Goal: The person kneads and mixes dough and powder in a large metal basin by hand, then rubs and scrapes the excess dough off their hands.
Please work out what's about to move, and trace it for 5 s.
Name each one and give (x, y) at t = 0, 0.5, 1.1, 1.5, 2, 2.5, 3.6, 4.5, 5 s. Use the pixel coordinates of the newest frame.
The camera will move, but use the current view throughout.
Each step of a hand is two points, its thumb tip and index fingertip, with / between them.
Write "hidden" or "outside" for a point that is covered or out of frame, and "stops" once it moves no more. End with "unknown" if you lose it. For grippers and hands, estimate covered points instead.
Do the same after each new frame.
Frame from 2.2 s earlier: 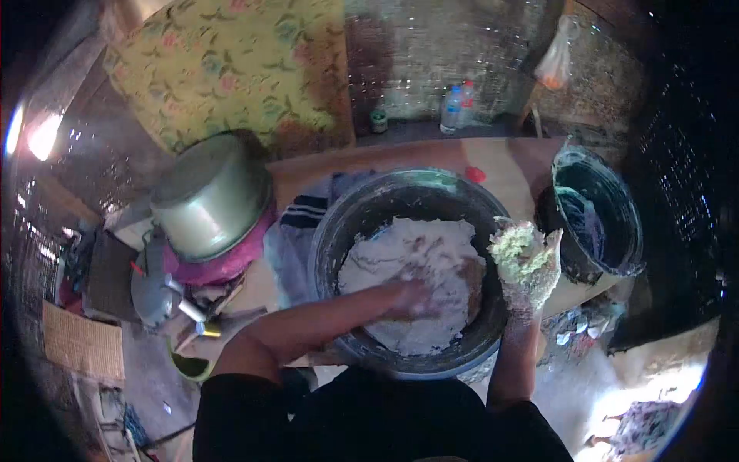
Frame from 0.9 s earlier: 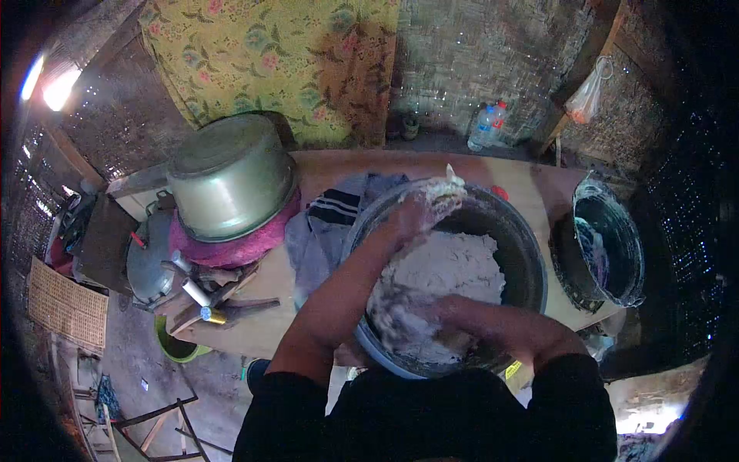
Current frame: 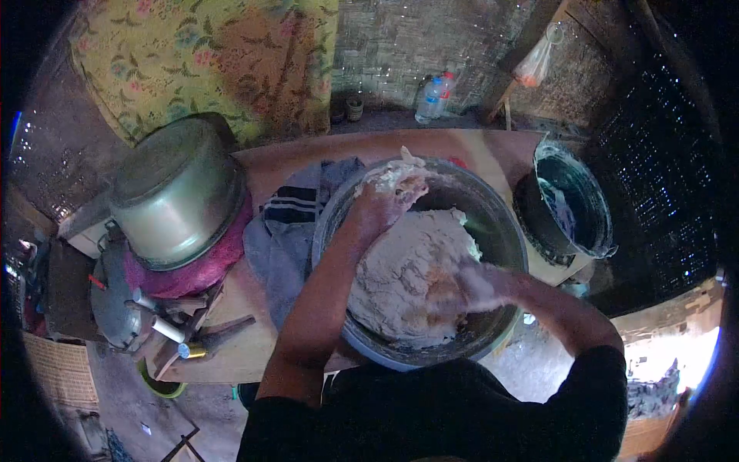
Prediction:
large lump of pale dough: (413, 277) (414, 274) (417, 272) (418, 272) (437, 265) (436, 272) (426, 285) (412, 281) (432, 281)
left hand: (418, 186)/(417, 174) (412, 179)/(411, 163) (418, 185)/(419, 172) (417, 179)/(415, 169) (440, 186)/(436, 182) (468, 246)/(457, 228) (436, 214)/(435, 211) (443, 286)/(447, 267) (424, 323)/(420, 305)
right hand: (435, 299)/(429, 263) (372, 252)/(372, 223) (474, 219)/(461, 215) (415, 225)/(406, 211) (468, 315)/(454, 296) (553, 246)/(537, 233) (481, 299)/(468, 289) (571, 230)/(549, 214) (505, 239)/(486, 232)

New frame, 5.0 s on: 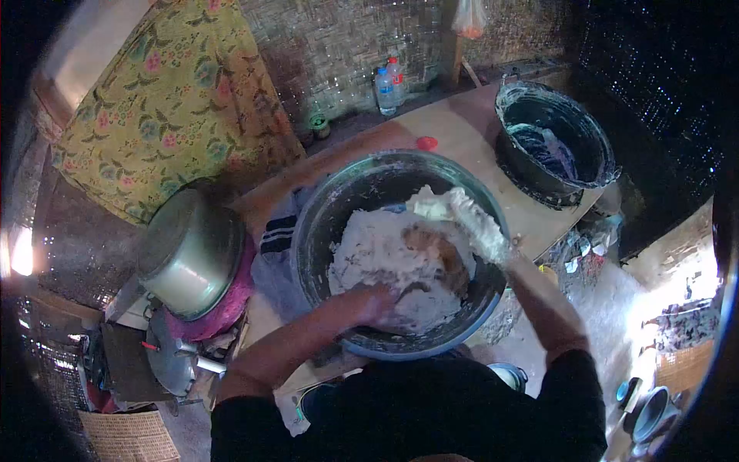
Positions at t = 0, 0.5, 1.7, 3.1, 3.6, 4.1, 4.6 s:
left hand: (399, 310)/(396, 293) (351, 241)/(348, 221) (307, 255)/(312, 231) (407, 268)/(405, 222) (430, 236)/(414, 212) (452, 259)/(453, 246) (391, 321)/(406, 310)
right hand: (457, 207)/(440, 205) (372, 230)/(373, 209) (382, 282)/(370, 271) (450, 178)/(441, 172) (437, 178)/(433, 171) (462, 165)/(458, 158) (459, 169)/(453, 164)

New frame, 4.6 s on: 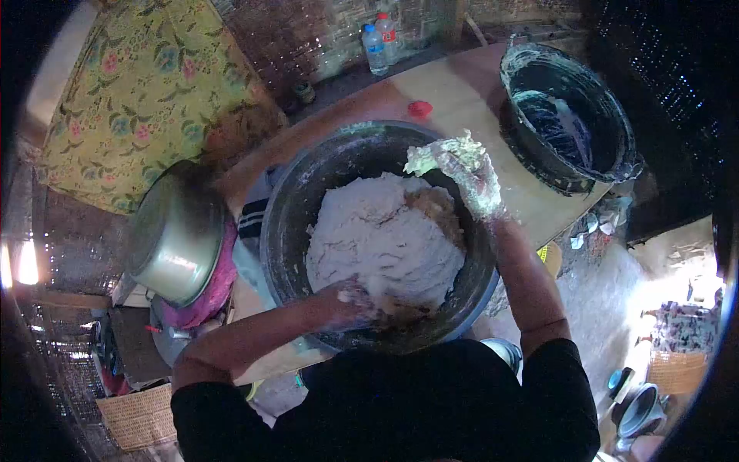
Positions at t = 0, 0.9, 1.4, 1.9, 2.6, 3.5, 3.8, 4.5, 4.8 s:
large lump of pale dough: (385, 246) (384, 248) (382, 258) (364, 261) (381, 279) stops
left hand: (362, 324)/(380, 312) (381, 299)/(401, 272) (340, 219)/(335, 186) (317, 208)/(313, 180) (298, 157)/(311, 145) (318, 199)/(356, 179) (359, 215)/(355, 184) (365, 215)/(360, 189) (373, 208)/(360, 177)
right hand: (441, 162)/(434, 154) (423, 181)/(412, 169) (372, 234)/(359, 204) (374, 291)/(364, 267) (402, 209)/(386, 176) (379, 227)/(375, 181) (396, 236)/(392, 182) (436, 172)/(387, 177) (465, 176)/(384, 185)

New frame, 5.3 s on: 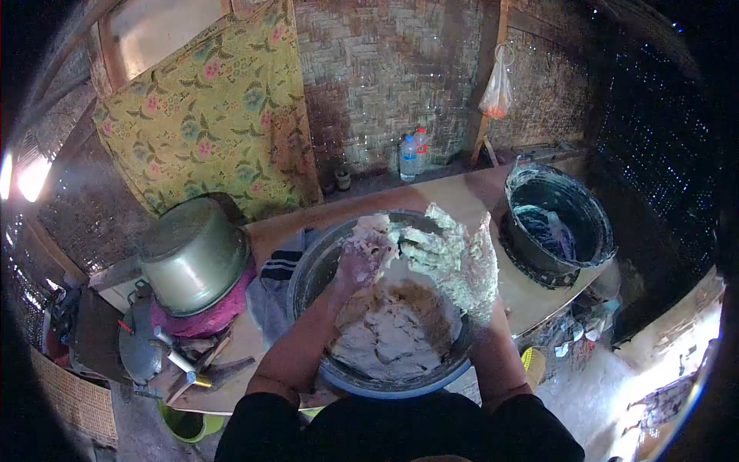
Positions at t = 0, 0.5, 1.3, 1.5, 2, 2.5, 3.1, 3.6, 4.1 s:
left hand: (380, 250)/(382, 241) (392, 253)/(389, 236) (400, 262)/(400, 249) (402, 270)/(405, 256) (391, 261)/(392, 245) (387, 260)/(387, 250) (399, 271)/(400, 255) (380, 265)/(388, 245) (399, 269)/(397, 249)
right hand: (490, 217)/(435, 213) (415, 280)/(423, 243) (412, 297)/(412, 281) (410, 302)/(408, 281) (414, 303)/(410, 275) (412, 308)/(401, 285) (407, 311)/(395, 298) (407, 310)/(397, 282) (410, 300)/(402, 276)

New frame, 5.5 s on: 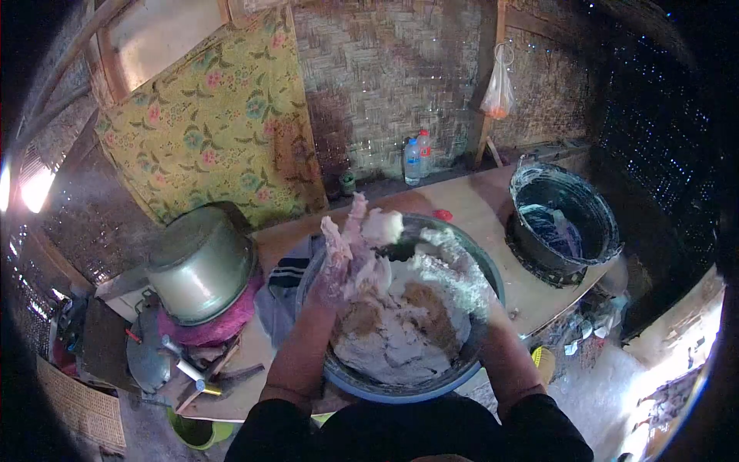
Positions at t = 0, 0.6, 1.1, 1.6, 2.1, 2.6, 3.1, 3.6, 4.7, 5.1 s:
large lump of pale dough: (400, 326) (400, 326) (389, 325) (390, 322) (375, 316) (382, 311) (382, 311) (382, 311) (396, 311) (393, 316)
left hand: (383, 247)/(365, 207) (395, 274)/(398, 253) (336, 227)/(354, 217) (321, 230)/(313, 212) (255, 244)/(262, 237) (315, 230)/(318, 224) (332, 256)/(335, 254) (335, 263)/(339, 255) (379, 265)/(377, 261) (374, 260)/(375, 258)
right hand: (429, 268)/(423, 247) (429, 262)/(425, 245) (425, 306)/(419, 298) (363, 303)/(356, 292) (401, 318)/(393, 313) (420, 311)/(423, 314) (417, 307)/(416, 300) (408, 298)/(407, 286) (369, 343)/(356, 336) (358, 297)/(350, 294)

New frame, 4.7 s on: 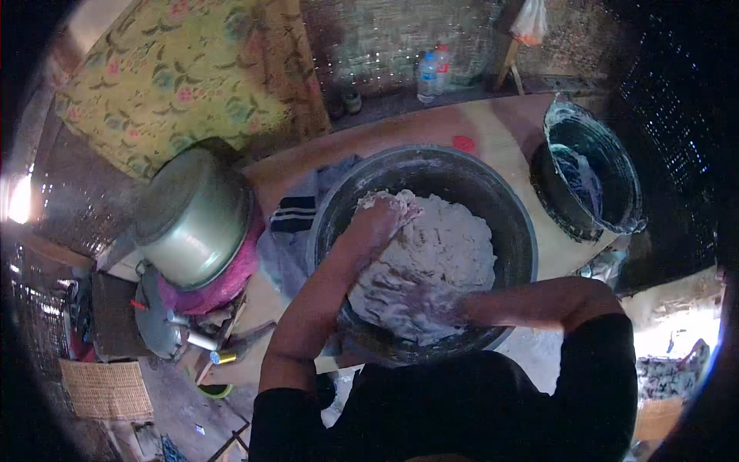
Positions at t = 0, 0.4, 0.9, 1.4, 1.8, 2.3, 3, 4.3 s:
large lump of pale dough: (423, 266) (418, 268) (417, 264) (419, 266) (410, 271) (411, 286) stops
left hand: (406, 216)/(402, 208) (396, 203)/(395, 198) (398, 195)/(397, 183) (385, 181)/(388, 169) (379, 184)/(385, 169) (349, 172)/(360, 148) (462, 235)/(476, 214) (409, 168)/(417, 156)
right hand: (398, 314)/(381, 302) (384, 260)/(372, 251) (408, 266)/(410, 226) (400, 335)/(377, 311) (373, 312)/(356, 306) (459, 164)/(412, 158) (590, 174)/(539, 101) (471, 169)/(431, 134)

